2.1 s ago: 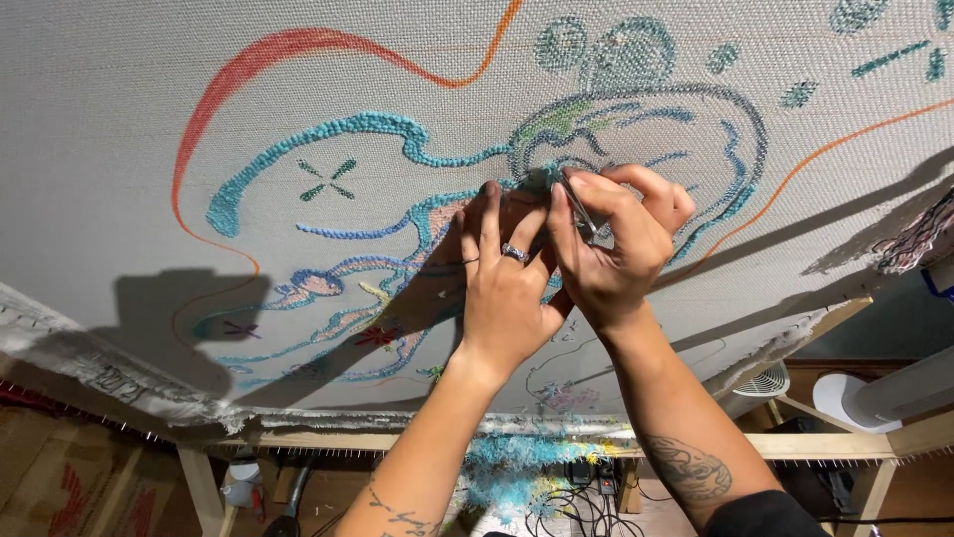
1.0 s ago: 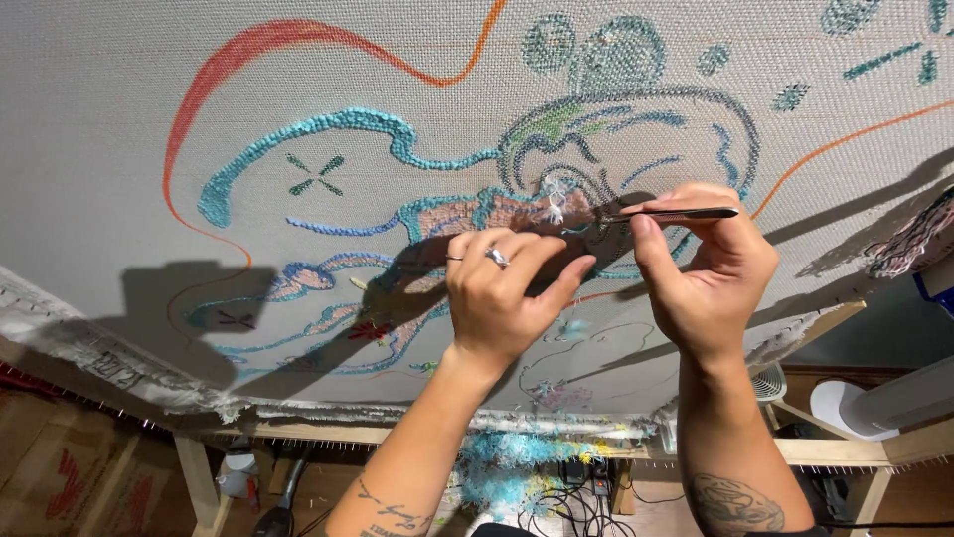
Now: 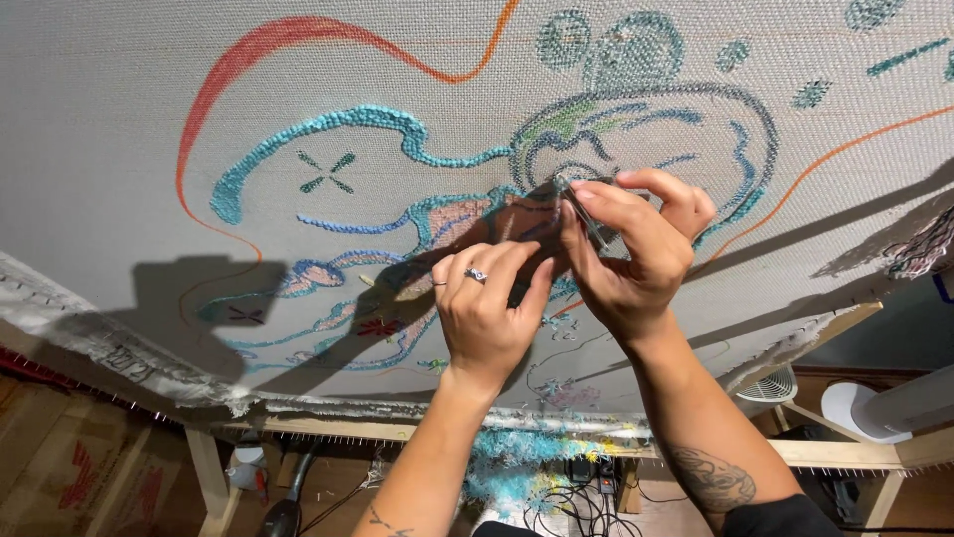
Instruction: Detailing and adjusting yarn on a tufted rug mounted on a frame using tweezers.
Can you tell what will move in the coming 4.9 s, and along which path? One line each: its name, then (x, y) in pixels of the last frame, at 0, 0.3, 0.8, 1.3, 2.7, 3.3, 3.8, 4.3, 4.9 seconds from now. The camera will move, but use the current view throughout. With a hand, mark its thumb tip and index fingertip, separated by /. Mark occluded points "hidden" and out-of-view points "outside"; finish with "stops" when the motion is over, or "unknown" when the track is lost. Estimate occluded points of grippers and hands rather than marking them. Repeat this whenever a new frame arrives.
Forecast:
metal tweezers: (586, 218) (570, 205) (578, 222) (580, 229) (565, 208) (569, 213) (575, 224) (571, 240) (570, 210)
left hand: (557, 259)/(541, 243) (544, 265)/(539, 192) (553, 262)/(535, 183) (554, 272)/(539, 193) (548, 277)/(546, 197) (547, 283)/(548, 208) (541, 276)/(546, 202) (550, 278)/(550, 220) (545, 283)/(551, 205)
right hand: (558, 197)/(571, 197) (553, 179)/(555, 182) (553, 191)/(562, 196) (549, 202)/(554, 208) (553, 182)/(551, 188) (553, 181)/(554, 188) (554, 195)/(562, 201) (539, 213)/(545, 224) (560, 177)/(555, 183)

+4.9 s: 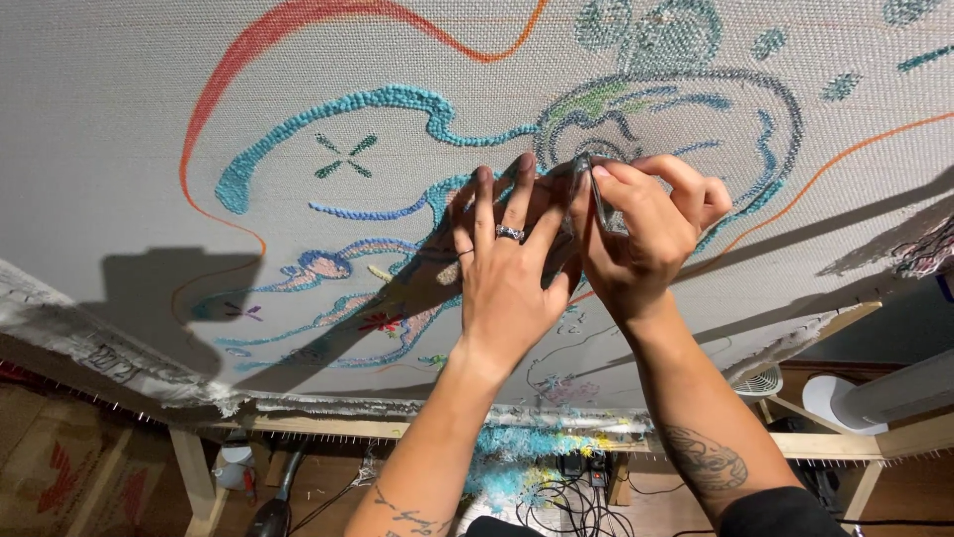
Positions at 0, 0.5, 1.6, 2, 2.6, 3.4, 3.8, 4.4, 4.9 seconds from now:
metal tweezers: (598, 201) (599, 212) (624, 226) (666, 231) (719, 223) (703, 221) (638, 219) (669, 221) (616, 207)
left hand: (560, 277)/(569, 197) (563, 271)/(565, 206) (581, 264)/(568, 211) (596, 223)/(571, 189) (569, 165)/(565, 159) (591, 169)/(582, 167) (601, 246)/(594, 237) (579, 198)/(587, 129) (577, 199)/(591, 127)
right hand: (589, 167)/(584, 173) (583, 182)/(589, 185) (609, 196)/(608, 202) (634, 217)/(649, 217) (682, 205)/(698, 207) (667, 202)/(682, 202) (615, 195)/(624, 194) (639, 201)/(659, 202) (595, 187)/(600, 180)

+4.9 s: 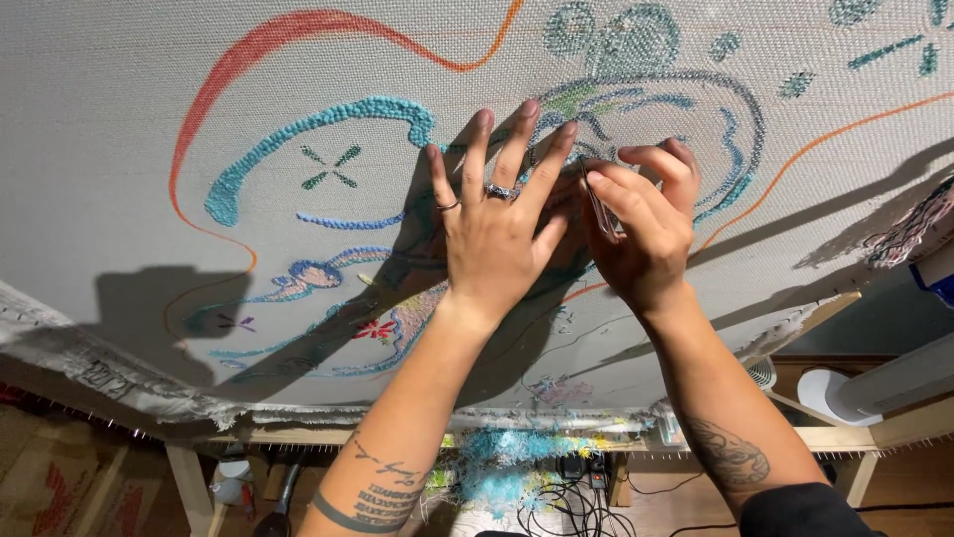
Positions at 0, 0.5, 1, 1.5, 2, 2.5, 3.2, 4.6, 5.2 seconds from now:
right hand: (580, 189)/(584, 182) (585, 194)/(592, 184) (581, 189)/(587, 179) (579, 188)/(586, 182) (603, 188)/(611, 188) (598, 184)/(601, 186) (598, 184)/(602, 186) (593, 188)/(598, 184) (584, 199)/(588, 186)

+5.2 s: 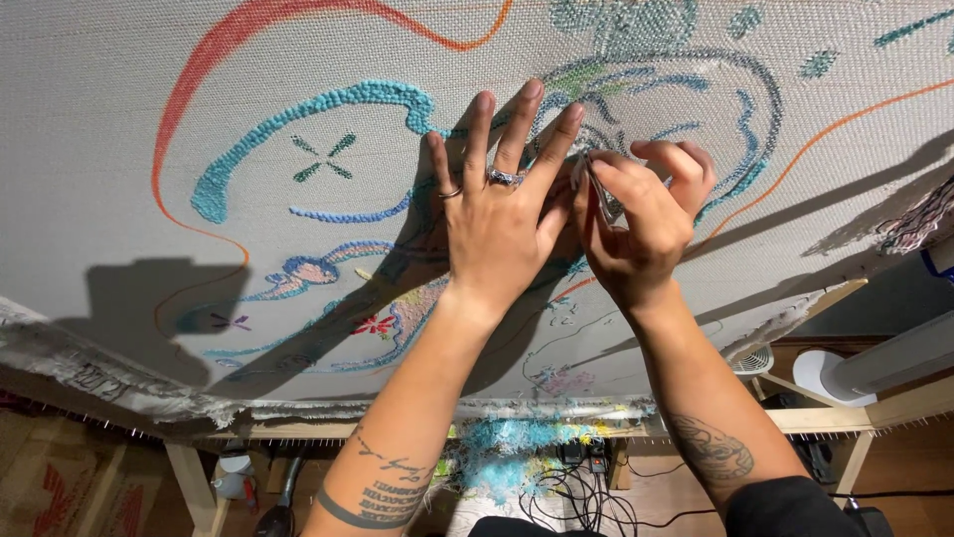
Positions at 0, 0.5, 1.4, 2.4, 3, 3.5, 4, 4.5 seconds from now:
metal tweezers: (601, 194) (624, 213) (600, 192) (602, 223) (605, 211) (601, 188) (604, 195) (614, 206)
left hand: (580, 183)/(580, 113) (576, 187)/(580, 115) (564, 189)/(580, 112) (580, 186)/(582, 113) (575, 183)/(579, 116) (569, 182)/(580, 118) (561, 188)/(576, 117) (559, 179)/(569, 122)
right hand: (584, 182)/(588, 168) (603, 194)/(610, 190) (581, 176)/(587, 168) (574, 200)/(585, 199) (587, 189)/(593, 187) (583, 173)/(588, 167) (582, 177)/(591, 172) (592, 188)/(601, 188)

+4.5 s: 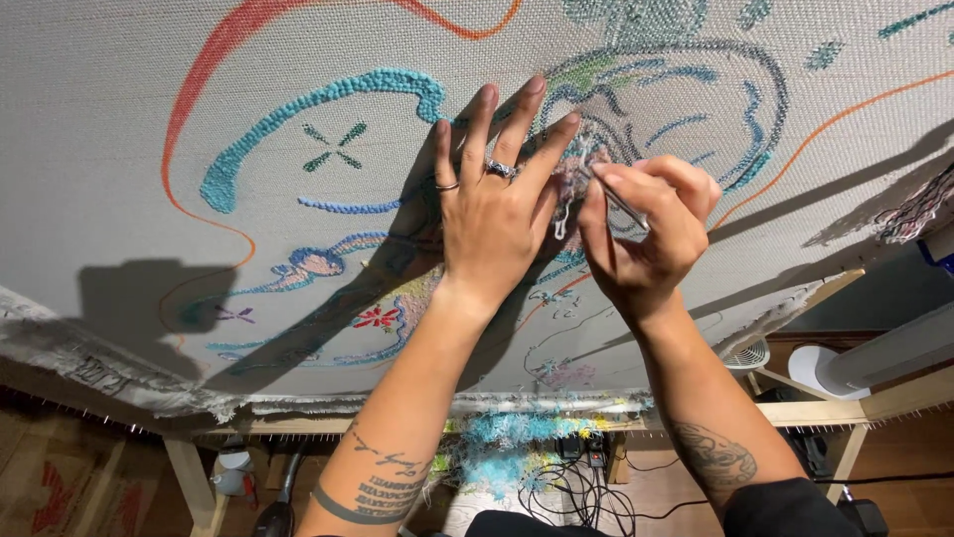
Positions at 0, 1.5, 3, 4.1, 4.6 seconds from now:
metal tweezers: (620, 200) (667, 204) (646, 204) (612, 203) (654, 199)
left hand: (564, 173)/(574, 116) (564, 183)/(576, 121) (588, 160)/(576, 167) (582, 198)/(567, 186) (576, 185)/(583, 123)
right hand: (599, 182)/(609, 181) (644, 187)/(659, 186) (625, 183)/(638, 181) (587, 177)/(599, 176) (609, 186)/(621, 181)

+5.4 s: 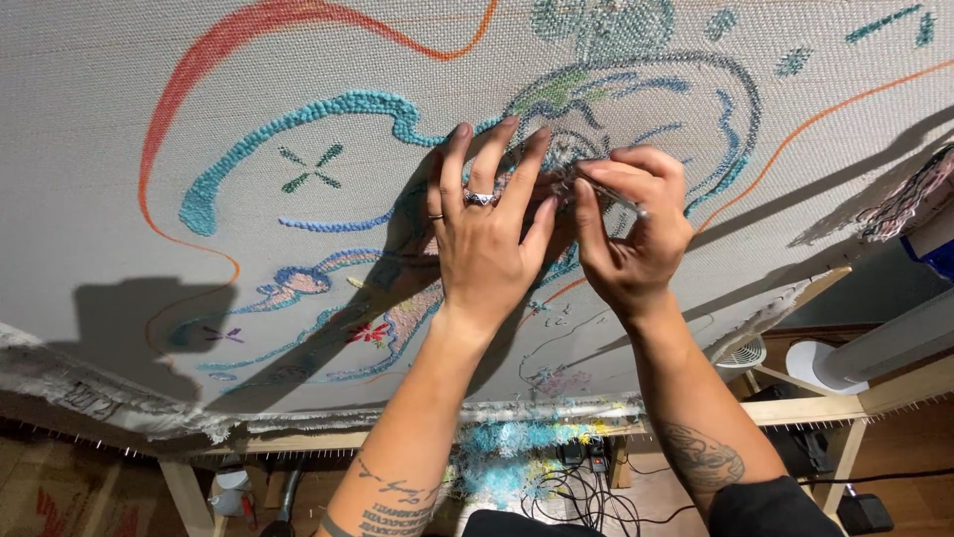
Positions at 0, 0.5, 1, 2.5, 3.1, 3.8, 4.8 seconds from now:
metal tweezers: (614, 195) (617, 204) (584, 205) (581, 202) (573, 205) (571, 203) (680, 217)
left hand: (555, 199)/(549, 135) (552, 202)/(550, 134) (553, 202)/(550, 137) (550, 206)/(550, 140) (544, 207)/(547, 142) (545, 209)/(548, 141) (553, 176)/(550, 174)
right hand: (580, 179)/(593, 170) (573, 191)/(584, 185) (559, 182)/(569, 178) (560, 176)/(570, 172) (551, 176)/(558, 177) (550, 173)/(557, 174) (639, 191)/(658, 192)

